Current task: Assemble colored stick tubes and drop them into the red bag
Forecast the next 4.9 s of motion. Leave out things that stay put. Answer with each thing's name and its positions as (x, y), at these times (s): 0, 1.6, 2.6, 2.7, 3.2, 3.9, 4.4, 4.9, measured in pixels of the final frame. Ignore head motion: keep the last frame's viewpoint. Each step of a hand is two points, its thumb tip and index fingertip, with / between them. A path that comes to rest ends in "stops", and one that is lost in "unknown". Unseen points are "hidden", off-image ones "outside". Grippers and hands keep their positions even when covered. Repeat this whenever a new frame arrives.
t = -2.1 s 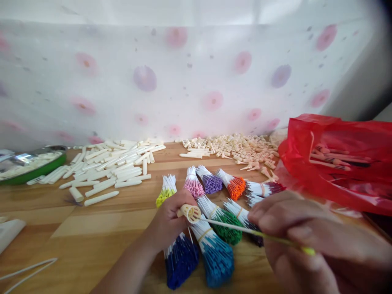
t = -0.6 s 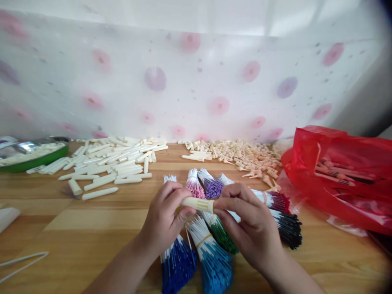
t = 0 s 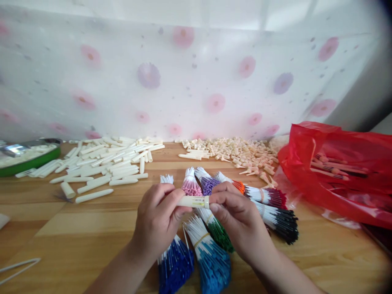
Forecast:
cream slotted pen tube: (194, 202) (190, 209) (175, 199) (175, 200) (183, 224) (192, 228) (193, 214) (196, 207)
pink-tipped refill stick: hidden hidden (202, 202) (203, 203) (208, 215) (220, 251) (203, 221) (199, 207)
left hand: (188, 205)/(186, 194) (180, 204)/(187, 199) (199, 207)/(199, 215) (200, 208)/(200, 215) (202, 214)/(203, 213) (204, 213)/(204, 221) (202, 216)/(200, 204) (198, 214)/(193, 202)

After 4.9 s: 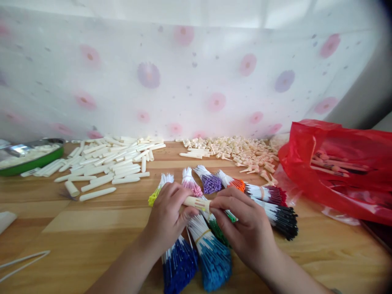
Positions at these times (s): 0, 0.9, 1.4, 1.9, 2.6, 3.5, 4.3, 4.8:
cream slotted pen tube: (197, 203) (190, 191) (180, 184) (203, 204) (220, 198) (189, 194) (196, 212) (201, 199)
purple-tipped refill stick: hidden hidden hidden hidden (230, 178) (204, 196) (222, 226) (213, 202)
left hand: (198, 210)/(194, 199) (186, 195)/(183, 193) (181, 187)/(178, 188) (190, 200)/(200, 197) (210, 196)/(215, 194) (205, 198)/(204, 200) (210, 206)/(210, 206) (199, 204)/(204, 191)
right hand: (215, 210)/(208, 213) (223, 185)/(217, 186) (213, 177)/(215, 174) (212, 180)/(214, 174) (238, 181)/(238, 184) (209, 193)/(210, 193) (229, 238)/(225, 235) (222, 206)/(216, 204)

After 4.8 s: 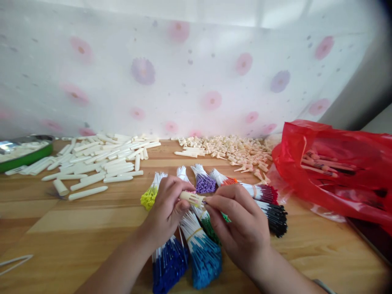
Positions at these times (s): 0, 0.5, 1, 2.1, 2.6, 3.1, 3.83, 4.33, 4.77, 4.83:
cream slotted pen tube: (192, 198) (193, 196) (194, 194) (237, 206) (235, 201) (176, 187) (175, 196) (178, 214) (181, 210) (182, 209)
purple-tipped refill stick: (203, 201) (197, 197) (197, 194) hidden hidden hidden hidden hidden hidden hidden
orange-tipped refill stick: hidden hidden hidden hidden (248, 180) (202, 189) (200, 203) (200, 210) (199, 220) (199, 223)
left hand: (189, 203)/(196, 190) (192, 203)/(188, 190) (192, 200)/(182, 186) (223, 197)/(232, 198) (226, 196)/(233, 197) (203, 194)/(202, 202) (200, 209)/(201, 215) (191, 199)/(188, 209) stops
right hand: (212, 205)/(206, 203) (210, 199)/(208, 205) (209, 193)/(205, 196) (228, 178)/(230, 173) (256, 183)/(256, 186) (208, 189)/(202, 181) (207, 203)/(204, 210) unknown

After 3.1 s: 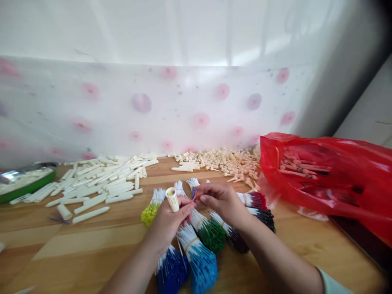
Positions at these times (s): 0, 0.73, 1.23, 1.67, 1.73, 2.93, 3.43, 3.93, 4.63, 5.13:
cream slotted pen tube: (173, 199) (172, 207) (175, 223) (178, 220) (178, 219) (179, 215) (182, 207) (182, 204) (182, 201) (198, 231)
orange-tipped refill stick: (195, 198) (193, 211) (191, 214) (187, 220) (186, 221) (189, 212) (190, 207) (184, 206) (185, 202) hidden
left hand: (196, 203)/(196, 210) (193, 216)/(195, 223) (185, 209)/(184, 218) (186, 209)/(185, 218) (186, 209)/(185, 217) (189, 211)/(185, 208) (176, 210)/(180, 198) (175, 207)/(176, 197) (176, 204)/(175, 197) (203, 219)/(200, 224)
right hand: (199, 198)/(194, 192) (198, 209)/(196, 216) unknown

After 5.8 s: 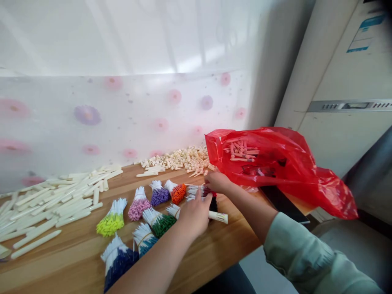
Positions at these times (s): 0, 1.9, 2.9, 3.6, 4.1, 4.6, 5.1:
cream slotted pen tube: (217, 216) (126, 224) (131, 216) (127, 209) (124, 208) (135, 207) (220, 243)
red-tipped refill stick: hidden (122, 220) (124, 213) (130, 209) (127, 209) hidden hidden
left hand: (204, 216)/(212, 195) (134, 210)/(129, 224) (136, 211)/(134, 209) (128, 214)/(130, 203) (127, 214)/(126, 205) (136, 212)/(136, 207) (202, 237)/(208, 226)
right hand: (205, 186)/(205, 181) (135, 222)/(126, 216) (132, 215)/(121, 214) (138, 206)/(131, 212) (134, 207)/(132, 209) (203, 194)/(200, 195) (212, 202)/(210, 201)

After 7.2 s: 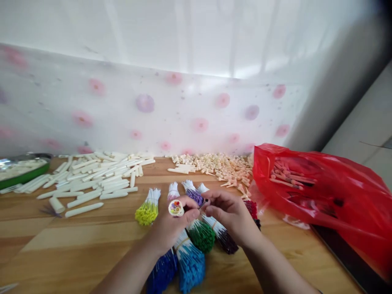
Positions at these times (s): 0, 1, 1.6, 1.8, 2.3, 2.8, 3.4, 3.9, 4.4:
cream slotted pen tube: (176, 209) (172, 215) (175, 216) (176, 218) (182, 205) (182, 200) (181, 199) (197, 224) (221, 244)
black-tipped refill stick: (203, 206) (196, 220) (185, 216) (179, 214) (188, 202) (184, 201) (183, 200) hidden hidden
left hand: (199, 209)/(199, 213) (182, 205)/(183, 206) (184, 206)/(185, 209) (184, 209)/(184, 212) (178, 208)/(183, 198) (178, 204)/(177, 193) (177, 202)/(175, 195) (192, 223)/(198, 224) (210, 236)/(226, 233)
right hand: (206, 209)/(202, 199) (196, 234)/(198, 217) (191, 224)/(183, 216) (185, 217)/(180, 213) (195, 204)/(190, 203) (189, 198)/(191, 201) (192, 195)/(190, 199) (251, 224)/(246, 226) (234, 234)/(234, 234)

